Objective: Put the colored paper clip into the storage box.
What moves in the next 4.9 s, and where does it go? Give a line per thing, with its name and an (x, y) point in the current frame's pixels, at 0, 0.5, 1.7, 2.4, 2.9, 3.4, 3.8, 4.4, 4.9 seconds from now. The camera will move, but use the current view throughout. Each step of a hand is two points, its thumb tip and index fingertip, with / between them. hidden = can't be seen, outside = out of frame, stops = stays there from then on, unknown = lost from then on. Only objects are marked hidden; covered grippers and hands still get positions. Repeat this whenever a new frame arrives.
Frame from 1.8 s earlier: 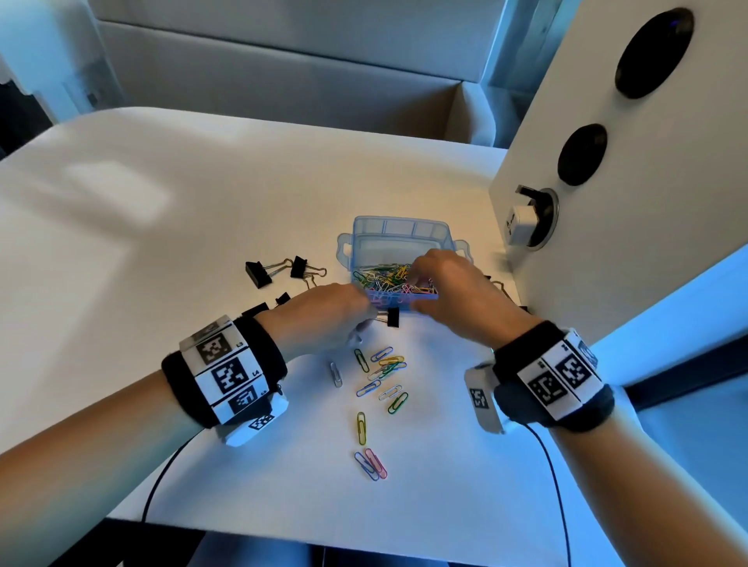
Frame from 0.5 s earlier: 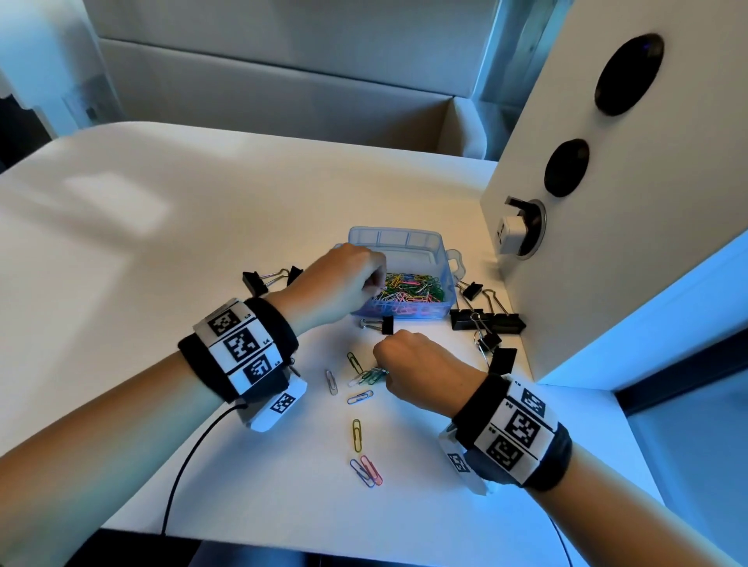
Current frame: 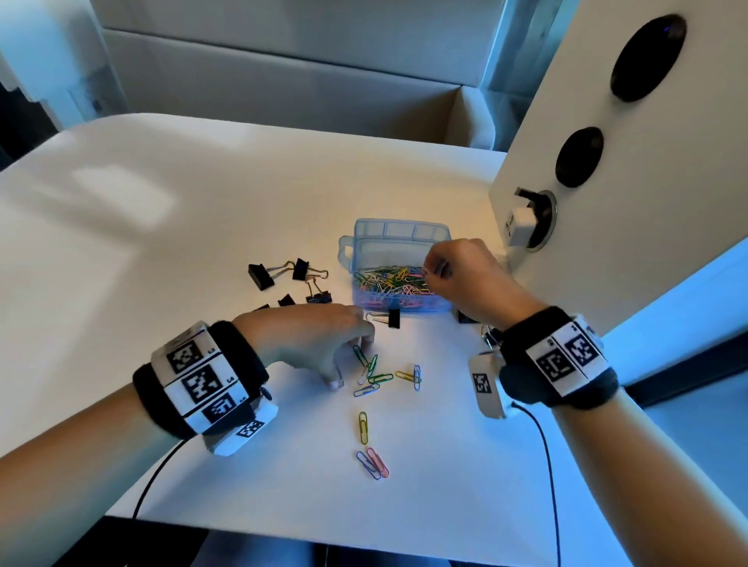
pink paper clip: (378, 462) (378, 462) (378, 462) (378, 462) (378, 462) (378, 462) (378, 462) (392, 440) (386, 421)
left hand: (342, 386)/(367, 352) (350, 358)/(353, 358) (367, 365)/(365, 359) (363, 360)/(370, 367) (380, 276)/(385, 272) (372, 314)/(377, 306) (339, 450)/(352, 427) (356, 375)/(359, 378) (356, 366)/(362, 375)
right hand: (427, 274)/(423, 275) (405, 371)/(405, 361) (405, 371)/(404, 376) (431, 274)/(429, 267) (390, 429)/(380, 398) (382, 424)/(372, 407) (401, 426)/(396, 412) (387, 434)/(390, 418) (406, 414)/(393, 410)

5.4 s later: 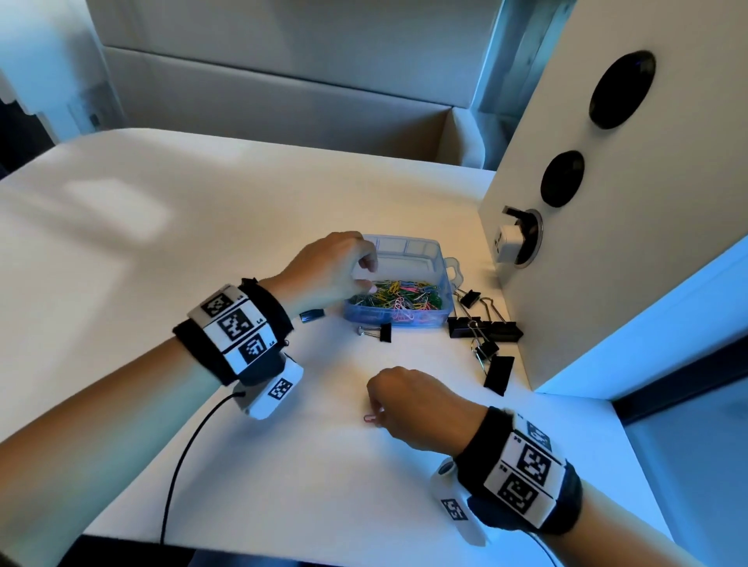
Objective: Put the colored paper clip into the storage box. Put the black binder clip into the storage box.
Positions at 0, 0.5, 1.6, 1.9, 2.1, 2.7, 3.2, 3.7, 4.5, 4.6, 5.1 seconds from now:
black binder clip: (311, 314) (311, 314) (364, 388) stops
black binder clip: (281, 321) (281, 321) (344, 384) (342, 392) stops
black binder clip: (251, 330) (251, 330) (306, 404) stops
small black binder clip: (470, 299) hidden (433, 346) (432, 349) (427, 343) (447, 302) (398, 274) (398, 274) (398, 274) (398, 274) hidden
large black binder clip: (464, 327) hidden (427, 385) stops
large black binder clip: (501, 332) hidden (454, 412) (461, 409) stops
black binder clip: (485, 350) hidden (424, 413) (397, 417) (397, 417) (397, 417) (402, 411) (406, 404) (391, 385) (378, 331) (370, 269)
large black binder clip: (499, 374) (499, 374) (499, 374) (499, 374) (499, 374) (499, 374) (499, 374) (516, 437) (438, 248) (428, 241) (400, 264)
left hand: (376, 286)/(372, 271) (290, 301)/(278, 249) (346, 401)/(358, 343) (364, 307)/(376, 284) (366, 305)/(374, 305) (406, 392)/(393, 351) (394, 406)/(403, 388) (395, 408)/(415, 386) (388, 390)/(393, 384) (373, 346)/(380, 333) (368, 252)/(362, 235)
right hand: (374, 411)/(379, 401) (408, 288)/(406, 289) (424, 389)/(424, 362) (435, 328)/(466, 338) (420, 339)/(441, 335) (447, 317)/(466, 324) (415, 276)/(427, 264) (515, 465)/(511, 415) (430, 251)/(433, 238) (419, 246)/(425, 229) (417, 287)/(443, 278)

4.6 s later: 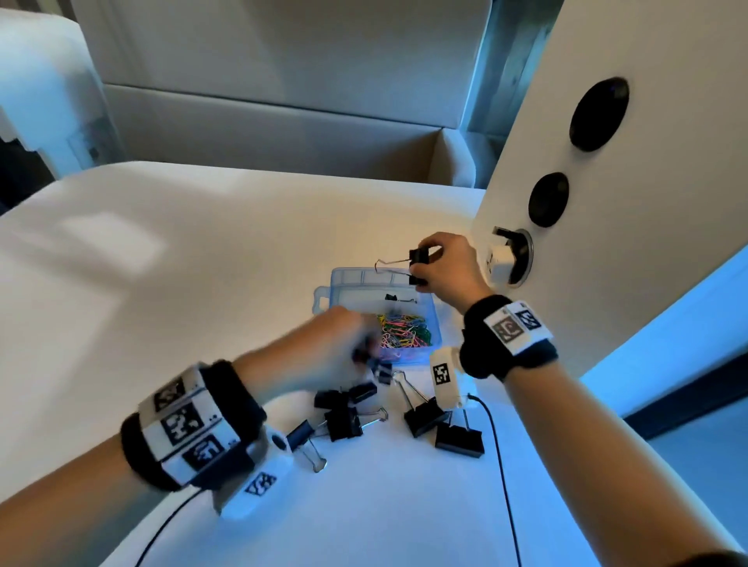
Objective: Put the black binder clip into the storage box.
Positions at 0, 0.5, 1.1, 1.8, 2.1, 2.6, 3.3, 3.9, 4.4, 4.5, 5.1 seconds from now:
black binder clip: (331, 399) (331, 399) (331, 399) (331, 399) (331, 399) (331, 399) (331, 399) (307, 417) (306, 330) (322, 282) (330, 289)
black binder clip: (362, 392) (362, 392) (362, 392) (362, 392) (362, 392) (362, 392) (380, 384) (393, 378) (392, 278) hidden hidden
black binder clip: (352, 422) (352, 422) (352, 422) (352, 422) (352, 422) (352, 422) (352, 422) (352, 422) (352, 422) (352, 422) (352, 453)
large black binder clip: (425, 416) (425, 416) (429, 419) (361, 260) (362, 258) (369, 289) stops
large black binder clip: (459, 440) (459, 440) (486, 445) (427, 272) (415, 297) stops
black binder clip: (372, 360) (361, 297) (361, 297) (361, 297) (361, 297) hidden hidden hidden hidden hidden hidden
large black binder clip: (418, 265) (392, 290) (392, 290) (392, 290) (392, 290) (392, 290) (392, 290) (392, 290) hidden hidden hidden
left hand: (367, 376)/(373, 362) (360, 278)/(354, 261) (425, 424)/(438, 399) (367, 278)/(361, 277) (359, 268)/(356, 264) (368, 268)/(367, 245) (344, 387)/(301, 383) (324, 421)/(314, 389) (313, 345)/(307, 345) (334, 299)/(329, 297) (355, 283)/(349, 256)
right hand: (411, 271)/(416, 254) (410, 312)/(436, 303) (471, 435)/(495, 415) (426, 274)/(426, 263) (427, 270)/(430, 260) (373, 357)/(349, 347) (351, 413)/(376, 379) (393, 389)/(399, 392) (397, 273)/(393, 268) (399, 272)/(396, 257) (355, 469)/(357, 414)

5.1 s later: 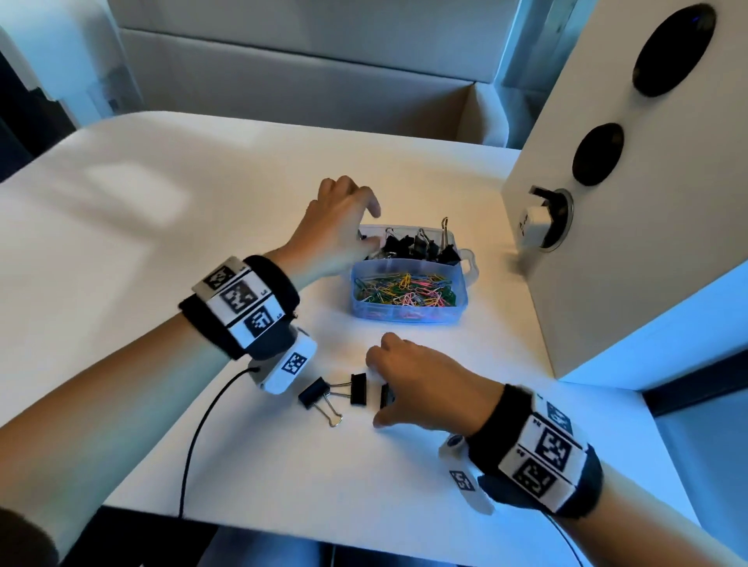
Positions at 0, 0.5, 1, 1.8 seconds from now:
black binder clip: (358, 389) (356, 388) (417, 318) (437, 222)
black binder clip: (313, 393) (312, 392) (329, 358) hidden
left hand: (382, 239)/(376, 210) (317, 403)/(329, 367) (330, 362)/(335, 353) (381, 234)/(367, 196)
right hand: (378, 419)/(380, 368) (361, 388)/(342, 361) (418, 328)/(421, 331) (427, 224)/(435, 223)

